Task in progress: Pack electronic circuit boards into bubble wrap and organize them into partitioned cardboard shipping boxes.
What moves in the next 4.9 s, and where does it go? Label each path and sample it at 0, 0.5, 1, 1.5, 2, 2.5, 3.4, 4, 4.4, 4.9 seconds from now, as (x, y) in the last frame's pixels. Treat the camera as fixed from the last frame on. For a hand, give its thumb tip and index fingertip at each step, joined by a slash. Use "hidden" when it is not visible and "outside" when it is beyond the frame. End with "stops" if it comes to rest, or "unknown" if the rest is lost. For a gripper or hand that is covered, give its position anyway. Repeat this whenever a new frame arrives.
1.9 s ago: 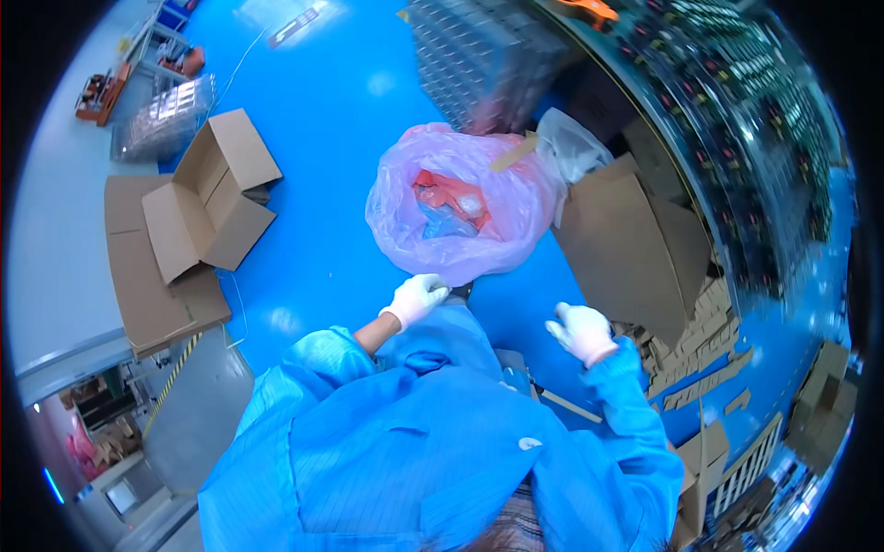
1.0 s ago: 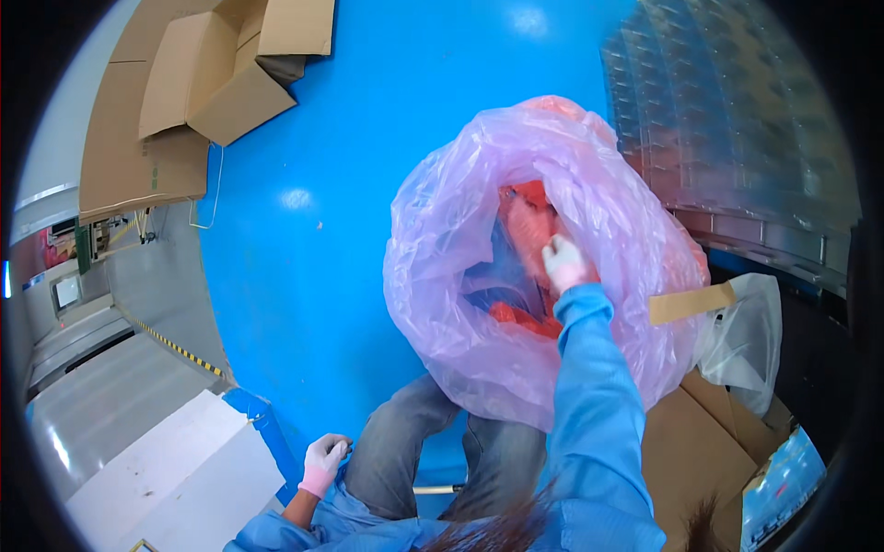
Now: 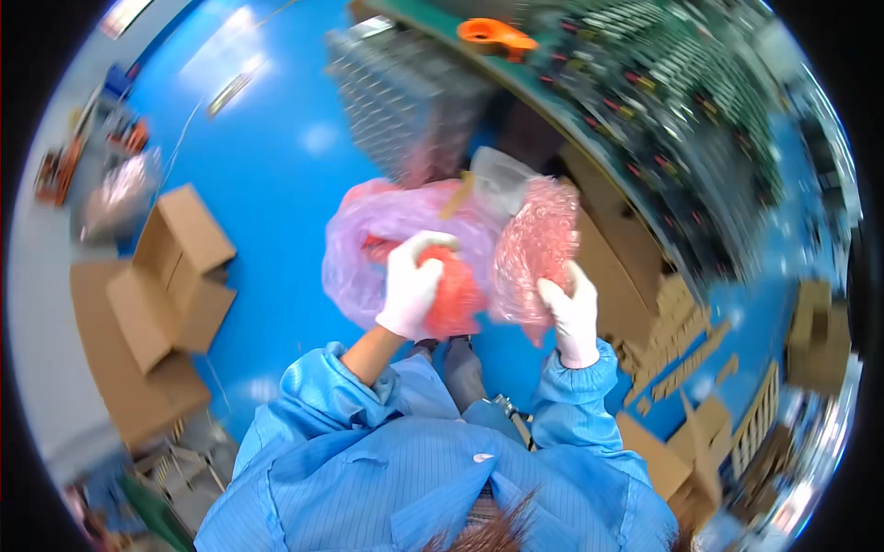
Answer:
pale pink bubble wrap bag: (536, 253) (634, 529) outside outside (570, 531) hidden hidden outside stops
red bubble wrap bag: (450, 294) (534, 428) (582, 501) (573, 482) (568, 474) (579, 533) outside outside (597, 543) (603, 536)
left hand: (443, 280)/(452, 239) (612, 511)/(620, 493) outside outside/(602, 549) (606, 540)/(607, 534) outside outside outside outside outside
right hand: (539, 289)/(537, 268) (614, 523)/(625, 509) outside outside (562, 527)/(573, 532) outside outside outside outside outside

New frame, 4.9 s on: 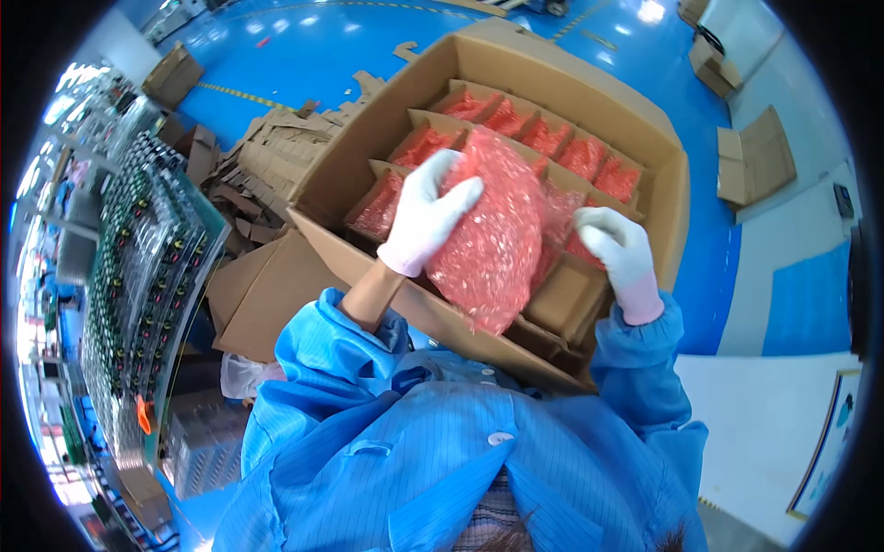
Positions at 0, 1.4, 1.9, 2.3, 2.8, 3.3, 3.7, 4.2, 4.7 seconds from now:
red bubble wrap bag: (490, 232) (222, 420) (200, 462) (228, 443) (238, 456) (614, 133) (571, 271) (579, 282) (564, 309)
left hand: (483, 187)/(476, 173) (176, 457)/(178, 444) (194, 478)/(189, 463) (189, 456)/(178, 449) (209, 454)/(210, 449) (235, 372)/(241, 371) (284, 322)/(294, 321) (288, 319)/(296, 318) unknown
right hand: (585, 236)/(576, 225) (203, 364)/(205, 346) (174, 431)/(182, 423) (200, 409)/(215, 402) (214, 419)/(231, 411) (694, 222)/(713, 199) (566, 330)/(578, 312) (551, 318)/(568, 287) (552, 307)/(575, 292)

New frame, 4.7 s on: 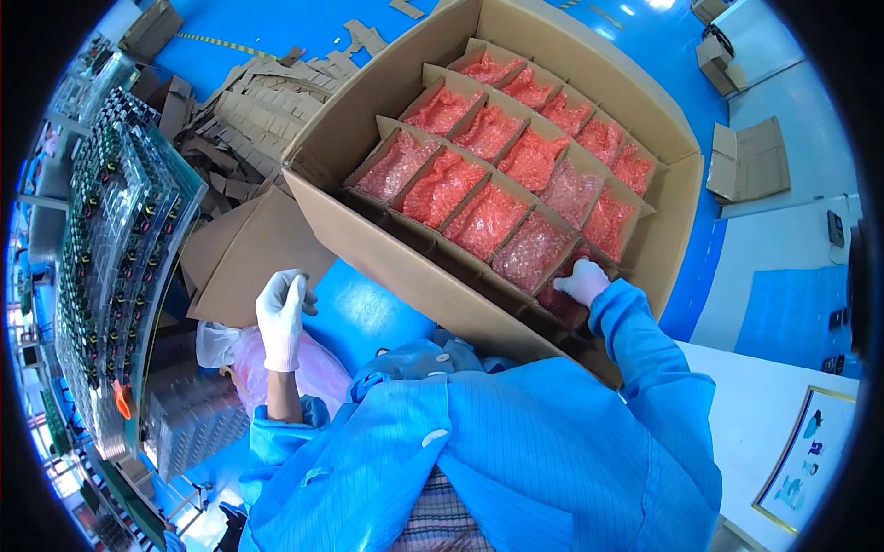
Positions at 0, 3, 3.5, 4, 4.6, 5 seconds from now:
green circuit board: hidden (92, 251) (92, 251) (92, 251) (93, 242) (70, 261)

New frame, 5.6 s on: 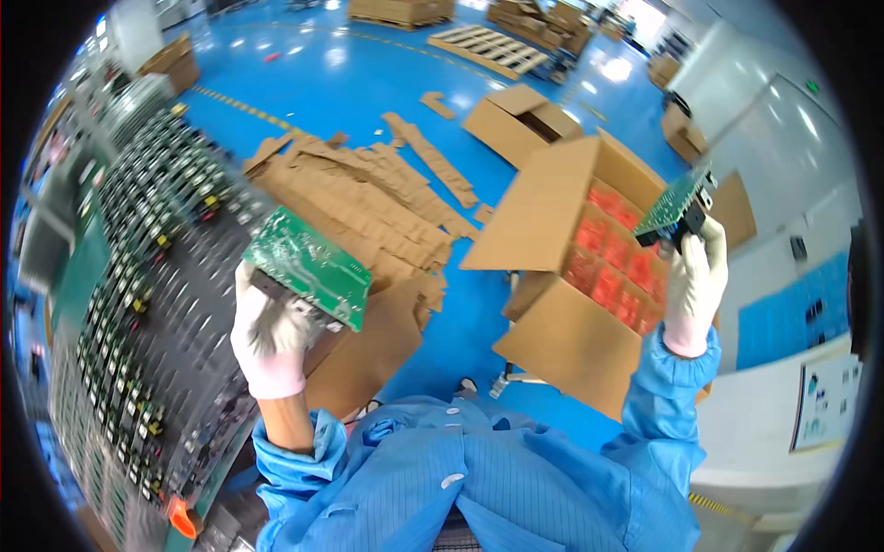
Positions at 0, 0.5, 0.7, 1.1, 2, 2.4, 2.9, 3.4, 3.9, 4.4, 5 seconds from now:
green circuit board: (307, 269) (619, 272) (589, 255) (586, 266) (571, 278) hidden hidden hidden hidden (568, 284) (568, 284)
green circuit board: (677, 207) (639, 279) (616, 287) (602, 291) (584, 298) hidden hidden hidden hidden (595, 300) (595, 300)
green circuit board: hidden hidden hidden hidden hidden hidden (158, 457) (157, 456) (148, 463) (390, 199) (642, 295)
green circuit board: (212, 200) (212, 200) (212, 200) (212, 200) (212, 200) (212, 200) (213, 193) (215, 180) (572, 97) (682, 304) (647, 325)
left hand: (269, 293)/(260, 252) (601, 268)/(611, 265) (588, 287)/(591, 287) (576, 295)/(573, 293) (551, 305)/(552, 304) (477, 251)/(478, 230) (171, 449)/(160, 453) (167, 435)/(157, 449) (138, 456)/(145, 468) (379, 224)/(346, 181) (633, 326)/(633, 325)
right hand: (682, 239)/(682, 217) (643, 302)/(642, 288) (623, 306)/(619, 293) (599, 309)/(603, 301) (578, 320)/(579, 313) (535, 206)/(529, 200) (215, 207)/(227, 195) (219, 185)/(230, 177) (582, 121)/(590, 104) (688, 322)/(687, 312) (641, 348)/(644, 341)

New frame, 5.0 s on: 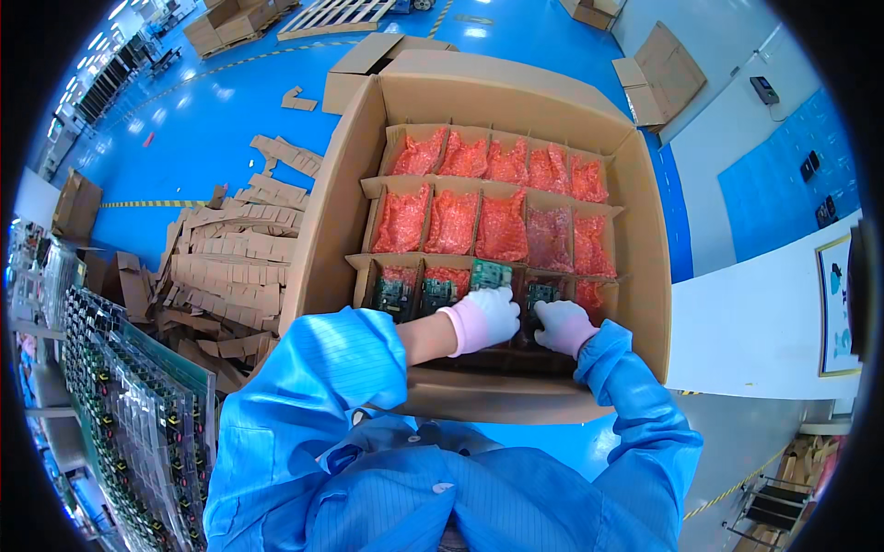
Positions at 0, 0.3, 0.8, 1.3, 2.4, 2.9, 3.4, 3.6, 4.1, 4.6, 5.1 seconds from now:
green circuit board: (492, 280) (490, 293) hidden hidden hidden (487, 310) stops
green circuit board: (119, 473) (119, 473) (119, 473) (108, 425) (54, 334) (354, 177) (397, 196) (406, 199) hidden hidden hidden
green circuit board: hidden hidden (98, 382) (98, 382) (76, 263) (616, 279) (584, 320) (582, 312) (590, 330) hidden hidden
left hand: (501, 322)/(502, 320) (495, 330)/(500, 327) (381, 310)/(387, 300) (112, 425)/(109, 422) (59, 346)/(54, 330) (326, 189)/(339, 175) (394, 221)/(398, 218) (405, 229)/(406, 227) (416, 236)/(416, 233) (84, 337)/(81, 327) (107, 420)/(110, 419)
right hand: (543, 330)/(548, 316) (535, 336)/(538, 321) (479, 267)/(482, 255) (100, 378)/(103, 366) (91, 273)/(103, 233) (624, 311)/(625, 285) (594, 341)/(594, 324) (580, 345)/(583, 329) (590, 307)/(597, 296) (148, 294)/(144, 285) (101, 382)/(104, 367)

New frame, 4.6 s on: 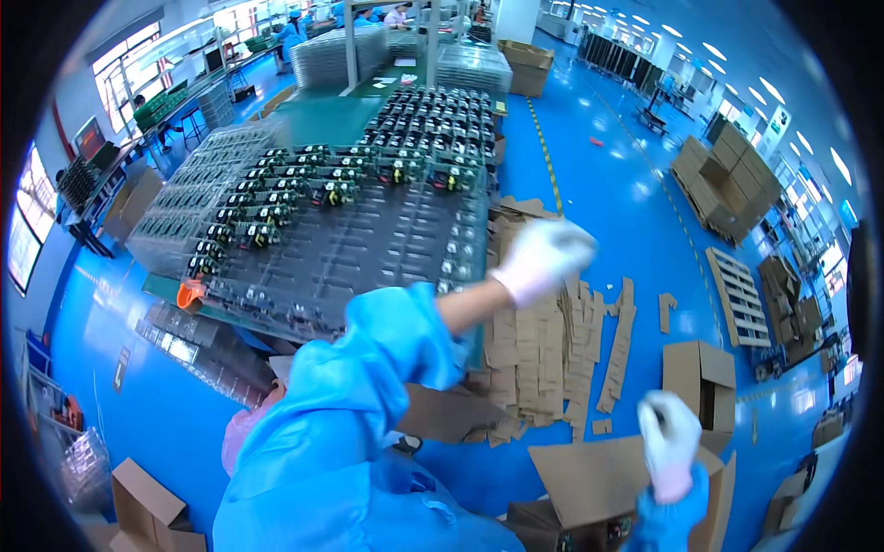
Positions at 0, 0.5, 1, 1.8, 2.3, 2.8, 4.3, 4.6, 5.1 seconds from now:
green circuit board: (398, 174) (394, 174) (403, 167) (679, 551) (639, 551) (620, 541) hidden hidden hidden
green circuit board: (450, 179) (448, 172) (456, 160) outside outside outside hidden hidden hidden
left hand: (576, 261)/(580, 248) (386, 179)/(386, 180) (395, 175)/(387, 176) (672, 541)/(682, 544) outside (599, 551)/(600, 551) (393, 171)/(389, 174) (390, 169)/(383, 172) (389, 170)/(379, 172)
right hand: (640, 415)/(645, 405) (438, 184)/(454, 188) (457, 170)/(466, 174) outside outside outside (444, 168)/(459, 174) stops

